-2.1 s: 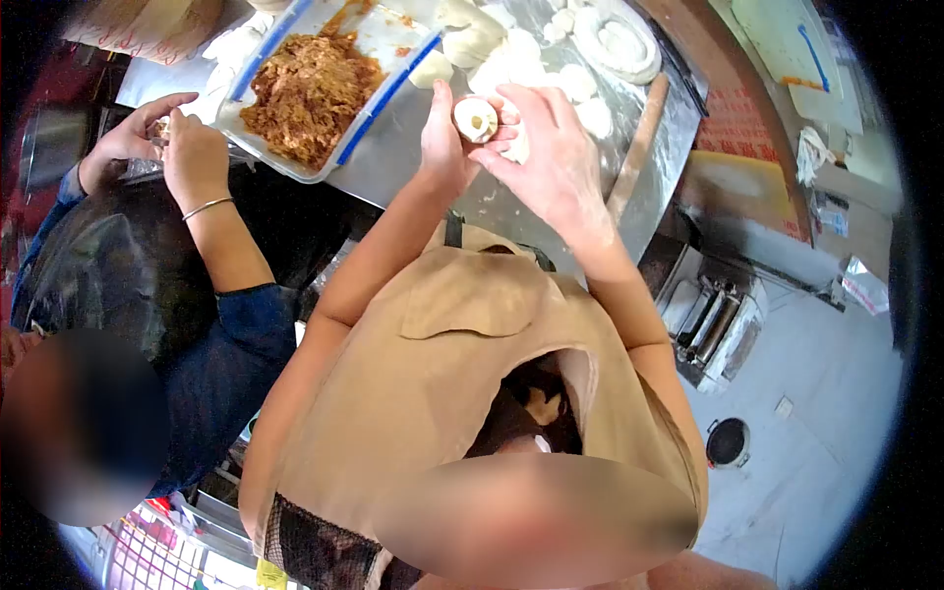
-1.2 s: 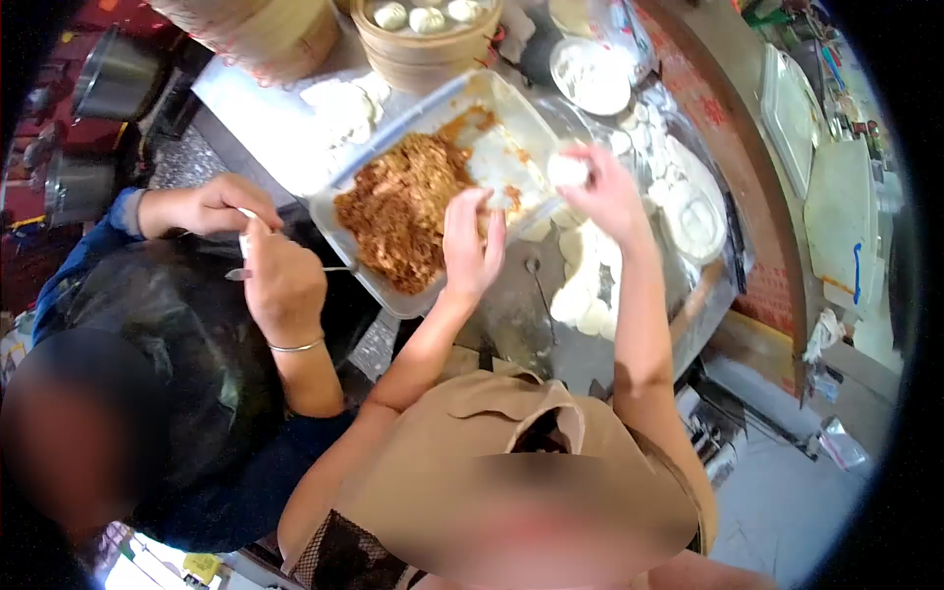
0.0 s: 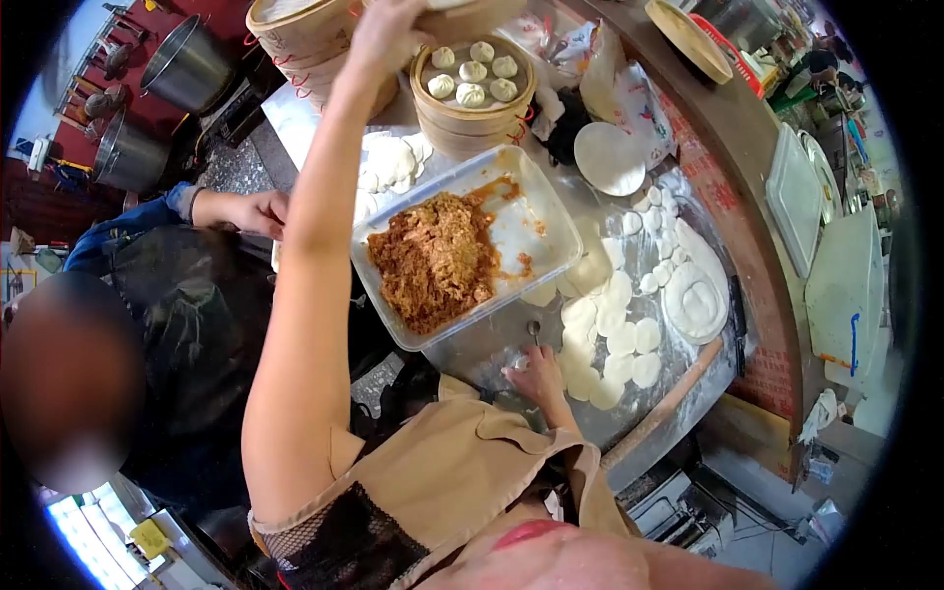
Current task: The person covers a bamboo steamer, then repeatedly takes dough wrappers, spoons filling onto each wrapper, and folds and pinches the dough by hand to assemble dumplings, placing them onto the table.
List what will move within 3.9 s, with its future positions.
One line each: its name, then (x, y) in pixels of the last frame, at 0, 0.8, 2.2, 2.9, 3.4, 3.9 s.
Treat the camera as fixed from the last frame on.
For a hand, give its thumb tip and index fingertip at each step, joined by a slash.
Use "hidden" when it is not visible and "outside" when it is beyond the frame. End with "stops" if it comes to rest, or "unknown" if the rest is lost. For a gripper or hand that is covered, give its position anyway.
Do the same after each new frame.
pleated white dumpling: (518, 361) (522, 362) (519, 367) (524, 94) (482, 64) hidden
bamboo steamer basket with white liner: (465, 15) (481, 62) (471, 64) (471, 64) (471, 64) hidden
left hand: (425, 27)/(433, 3) (420, 65)/(431, 61) (455, 83)/(461, 65) (501, 282)/(499, 266) (482, 298)/(482, 285) (489, 308)/(497, 294)
right hand: (509, 372)/(526, 350) (508, 370)/(526, 348) (513, 375)/(524, 349) (514, 112)/(520, 85) (477, 75)/(480, 66) (613, 242)/(622, 225)

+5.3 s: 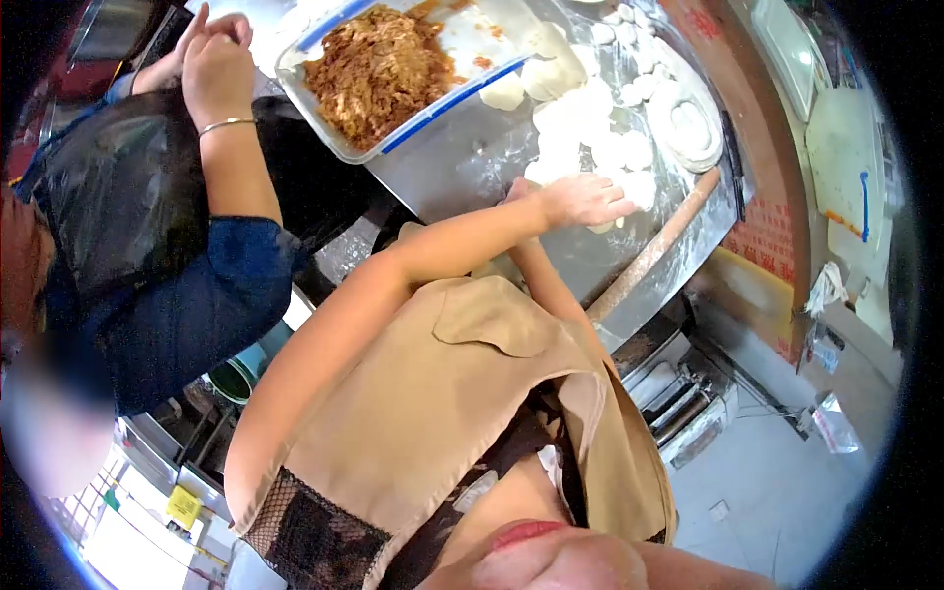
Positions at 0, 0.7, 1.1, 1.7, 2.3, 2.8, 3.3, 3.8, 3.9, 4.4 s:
long metal spoon: (485, 153) (393, 85) (355, 104) (363, 107) (372, 111) (469, 164) (568, 234) (529, 256) stops
round dough wrapper / dumpling: (602, 220) (382, 203) (368, 194) (373, 200) (363, 191) (451, 131) (523, 153) (517, 208) (519, 208) (539, 223)
left hand: (602, 210)/(616, 203) (381, 198)/(391, 176) (357, 188)/(371, 169) (364, 195)/(377, 173) (346, 182)/(362, 161) (410, 114)/(448, 95) (493, 124)/(531, 117) (528, 205)/(534, 189) (531, 205)/(537, 188) (551, 214)/(554, 202)
right hand: (504, 184)/(510, 178) (446, 98)/(437, 86) (387, 122)/(379, 113) (388, 128)/(392, 129) (418, 100)/(422, 103) (509, 222)/(507, 188) (563, 250)/(572, 225) (550, 205)/(546, 195) (549, 208)/(547, 196) (570, 226)/(572, 218)

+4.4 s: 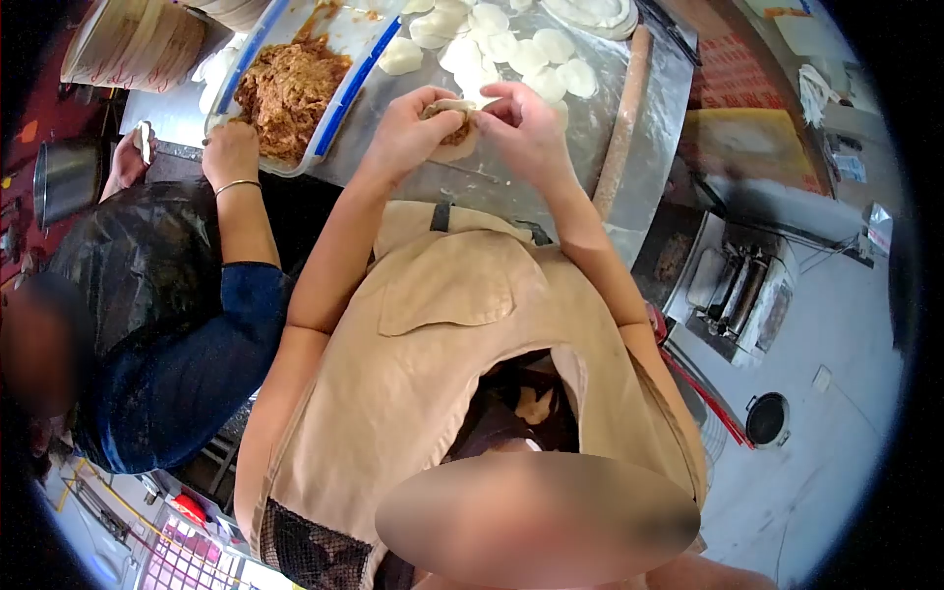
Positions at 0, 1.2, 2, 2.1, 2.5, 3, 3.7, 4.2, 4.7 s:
round dough wrapper / dumpling: (453, 128) (487, 121) (483, 109) (482, 110) (489, 109) (487, 103) (486, 97) (477, 98) (477, 90)
left hand: (458, 114)/(460, 106) (483, 106)/(484, 96) (480, 100)/(492, 88) (478, 102)/(492, 91) (484, 102)/(502, 96) (479, 95)/(494, 80) (474, 99)/(490, 70) (471, 92)/(480, 73) (446, 59)/(487, 65)
right hand: (480, 115)/(481, 108) (512, 117)/(518, 115) (505, 109)/(508, 108) (506, 111)/(508, 108) (508, 113)/(514, 115) (503, 109)/(511, 113) (497, 113)/(503, 112) (493, 102)/(497, 102) (489, 101)/(495, 103)

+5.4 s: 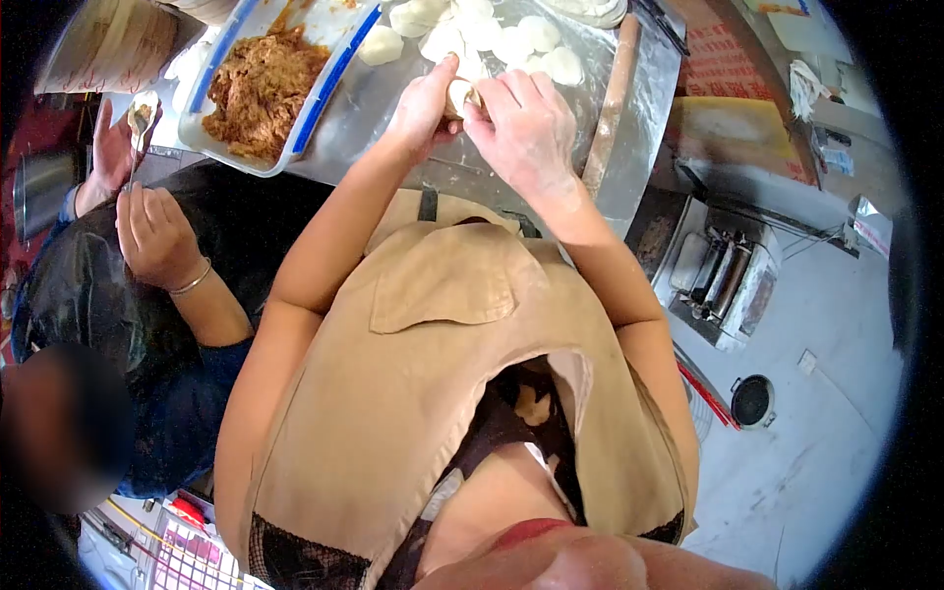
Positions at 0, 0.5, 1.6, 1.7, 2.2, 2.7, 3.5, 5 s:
long metal spoon: (457, 164) (457, 164) (457, 164) (457, 164) (439, 158) (348, 86) (232, 127) (271, 128)
round dough wrapper / dumpling: (463, 99) (470, 103) (384, 107) stops
round dough wrapper / dumpling: hidden hidden (466, 93) (466, 93) (468, 91) (282, 173) (280, 187) (274, 141)
left hand: (452, 57)/(471, 92) (470, 69)/(484, 109) (338, 128)/(363, 127) (385, 118)/(386, 118) (465, 100)/(459, 83) (299, 179)/(293, 158) (284, 192)/(296, 165) (259, 151)/(273, 120)
right hand: (478, 103)/(483, 105) (486, 101)/(486, 90) (392, 116)/(386, 101) (420, 120)/(418, 103) (470, 173)/(466, 163) (407, 101)/(391, 92) (289, 91)/(300, 90) (376, 111)/(349, 109)

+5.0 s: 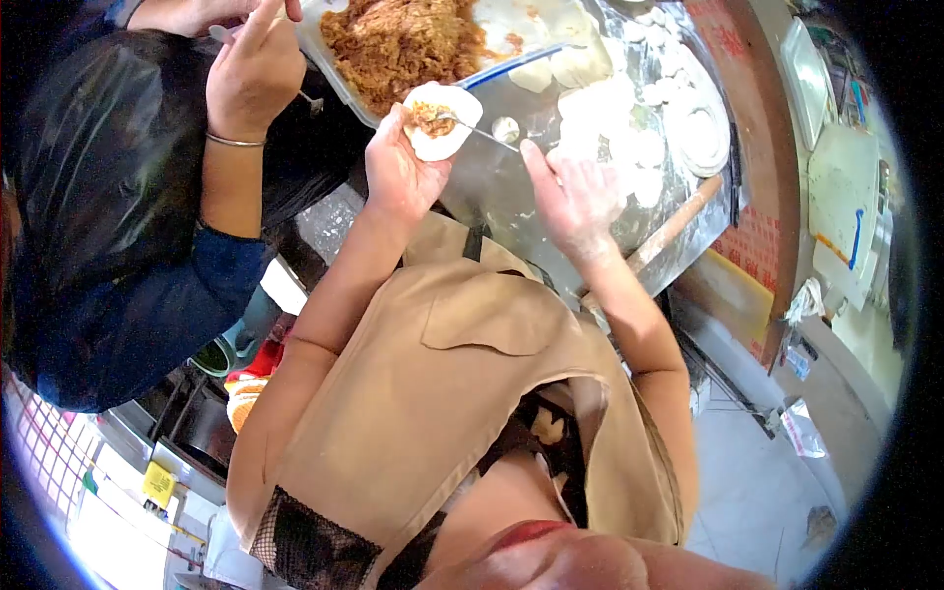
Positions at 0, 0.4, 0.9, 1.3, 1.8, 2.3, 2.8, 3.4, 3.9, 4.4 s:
long metal spoon: (484, 133) (540, 150) (509, 120) (509, 124) (504, 133) (474, 52) (445, 46) (456, 66) (565, 146) (633, 247)
round dough wrapper / dumpling: (440, 121) (464, 126) (446, 119) (448, 116) (455, 116) (448, 158) (438, 148) (429, 144) (502, 134) (585, 187)
left hand: (397, 107)/(432, 86) (419, 102)/(462, 91) (404, 97)/(447, 85) (406, 93)/(449, 84) (408, 88)/(459, 90) (451, 156)/(462, 146) (437, 147)/(455, 141) (418, 134)/(442, 128) (436, 88)/(496, 95) (551, 109)/(586, 142)
right hand: (545, 168)/(529, 151) (569, 186)/(558, 162) (559, 181)/(553, 155) (562, 182)/(547, 156) (574, 176)/(557, 161) (533, 87)/(526, 75) (492, 59)/(488, 61) (516, 65)/(504, 66) (610, 201)/(604, 172) (619, 283)/(627, 267)

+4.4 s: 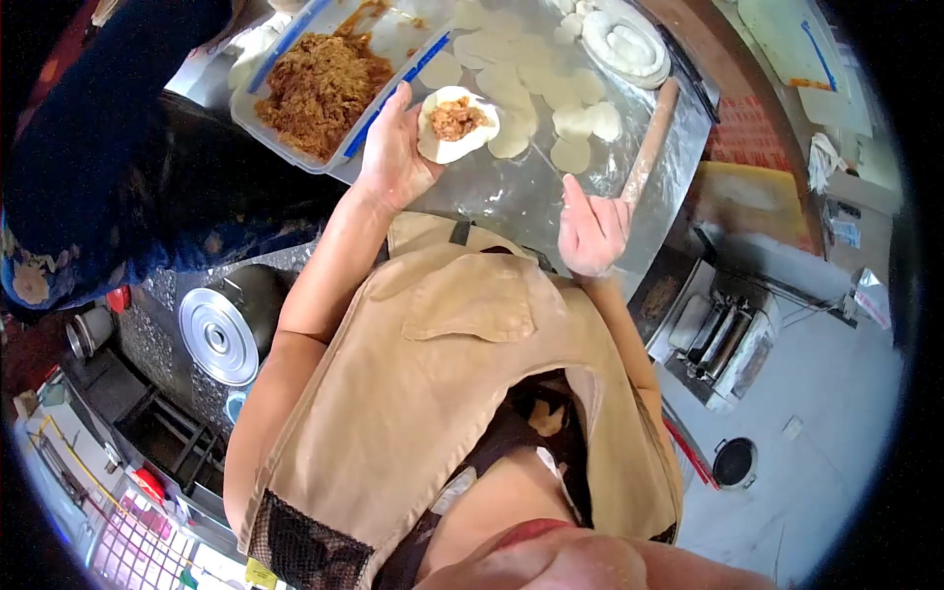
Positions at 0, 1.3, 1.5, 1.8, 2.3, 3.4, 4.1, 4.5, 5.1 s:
long metal spoon: (540, 153) (511, 206) stops
round dough wrapper / dumpling: (456, 124) (508, 167) (511, 171) (515, 169) (529, 166) (525, 159) (530, 146) (517, 148) (512, 152)
left hand: (408, 84)/(464, 94) (514, 155)/(517, 146) (519, 161)/(523, 153) (523, 154)/(527, 150) (531, 153)/(536, 146) (531, 152)/(539, 143) (526, 146)/(537, 124) (524, 148)/(531, 132) (515, 148)/(522, 137)
right hand: (571, 204)/(562, 181) (537, 168)/(540, 161) (541, 174)/(545, 169) (546, 173)/(550, 170) (553, 169)/(558, 168) (554, 166)/(559, 162) (551, 164)/(554, 169) (546, 163)/(554, 164) (542, 167)/(550, 171)

